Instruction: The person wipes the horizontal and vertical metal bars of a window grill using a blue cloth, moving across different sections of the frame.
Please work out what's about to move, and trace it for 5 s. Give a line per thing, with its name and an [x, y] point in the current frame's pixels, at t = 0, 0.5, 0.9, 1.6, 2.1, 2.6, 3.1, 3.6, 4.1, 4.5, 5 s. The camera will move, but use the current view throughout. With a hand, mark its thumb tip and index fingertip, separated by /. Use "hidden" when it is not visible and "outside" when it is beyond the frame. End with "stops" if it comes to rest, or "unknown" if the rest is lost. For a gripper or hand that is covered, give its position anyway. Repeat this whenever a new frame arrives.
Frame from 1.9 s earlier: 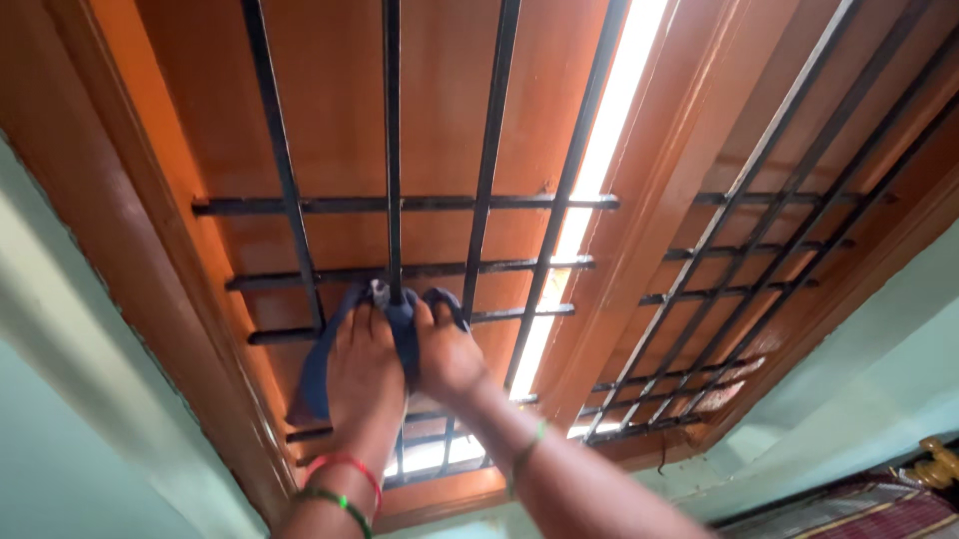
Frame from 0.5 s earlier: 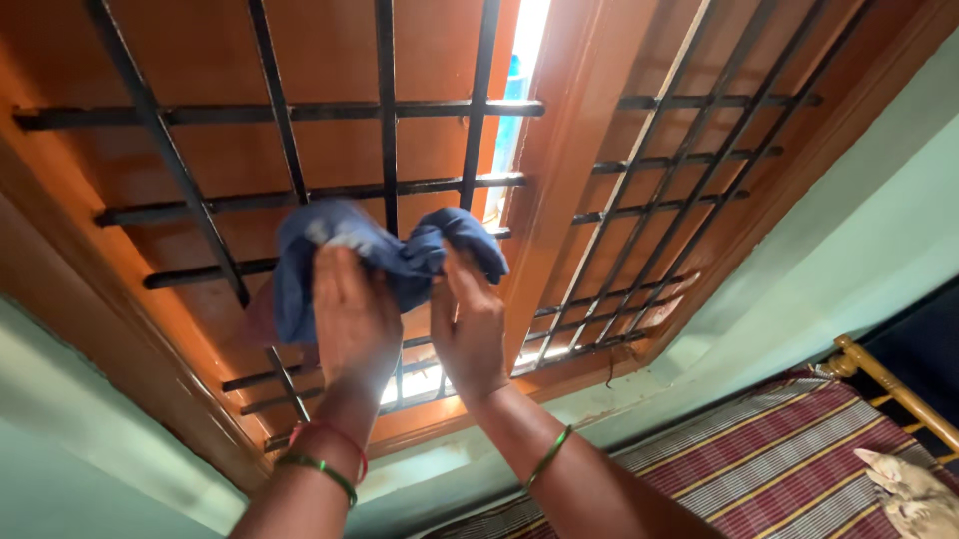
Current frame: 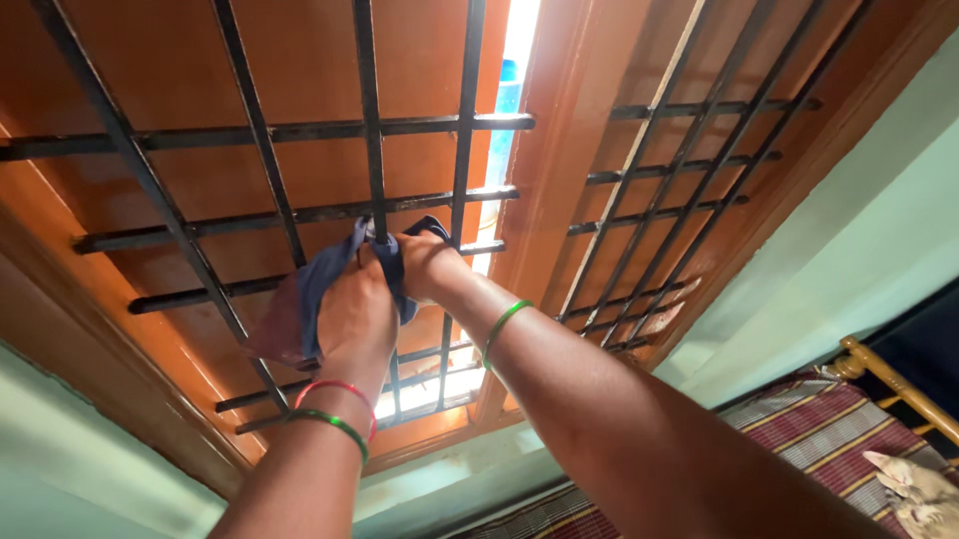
blue cloth: [360, 273] [369, 272] [362, 275] [358, 348] [269, 399] [277, 402] [276, 397] [314, 435] [336, 383] stops
left hand: [381, 277]/[370, 257] [373, 272]/[365, 247] [366, 283]/[364, 261] [356, 379]/[340, 333] [276, 412]/[243, 385] [273, 422]/[266, 402] [275, 415]/[267, 390] [320, 452]/[303, 431] [336, 397]/[306, 368] [320, 385]/[322, 372] [333, 380]/[318, 369]
right hand: [404, 288]/[390, 245] [408, 281]/[397, 244] [414, 284]/[394, 242] [398, 355]/[380, 327] [298, 419]/[284, 374] [292, 427]/[299, 381] [307, 416]/[301, 379] [335, 456]/[327, 430] [359, 406]/[352, 358] [348, 399]/[350, 365] [362, 400]/[343, 367]

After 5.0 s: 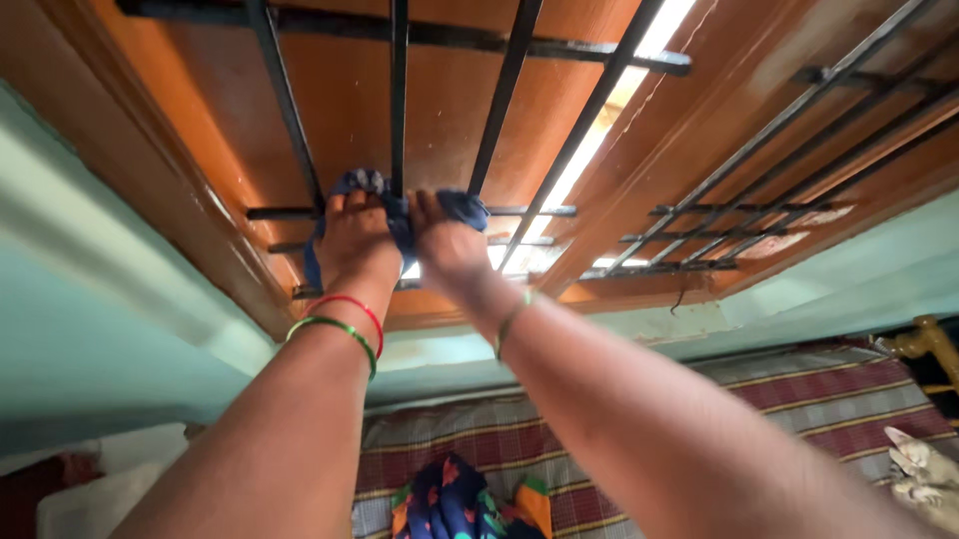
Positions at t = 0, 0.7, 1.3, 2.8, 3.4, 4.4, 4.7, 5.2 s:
blue cloth: [396, 214] [396, 213] [460, 274] [478, 213] [478, 216] hidden hidden hidden
left hand: [395, 214]/[378, 198] [392, 222]/[381, 198] [432, 278]/[433, 235] [458, 225]/[457, 194] [463, 216]/[463, 195] unknown
right hand: [424, 247]/[407, 202] [425, 239]/[412, 179] [502, 288]/[499, 265] [464, 230]/[465, 204] [471, 241]/[477, 207] unknown

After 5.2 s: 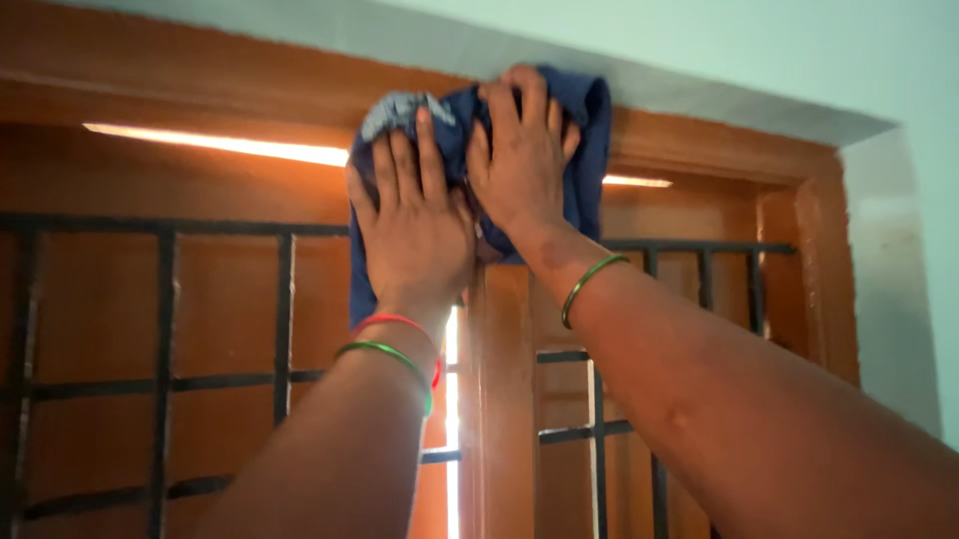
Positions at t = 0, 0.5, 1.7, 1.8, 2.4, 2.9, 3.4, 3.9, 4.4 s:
blue cloth: [468, 150] [464, 164] [480, 250] [476, 269] [480, 346] [460, 401] [475, 460] outside outside
left hand: [462, 190]/[415, 115] [465, 187]/[410, 122] [461, 290]/[432, 247] [463, 300]/[433, 262] [449, 385]/[432, 344] [429, 437]/[415, 399] [448, 502]/[427, 464] outside outside
right hand: [477, 133]/[486, 91] [465, 154]/[479, 89] [474, 281]/[486, 225] [471, 295]/[481, 239] [474, 378]/[489, 337] [443, 418]/[469, 375] [462, 469]/[480, 429] outside outside

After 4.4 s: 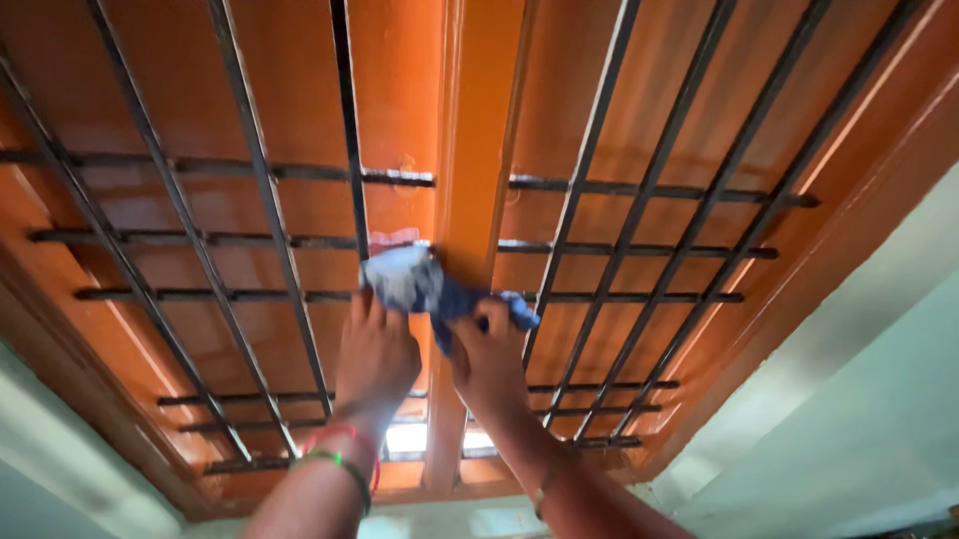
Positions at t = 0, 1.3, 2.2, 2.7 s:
blue cloth: [437, 290] outside outside outside
left hand: [400, 333]/[398, 298] outside outside outside
right hand: [460, 342]/[449, 319] outside outside outside

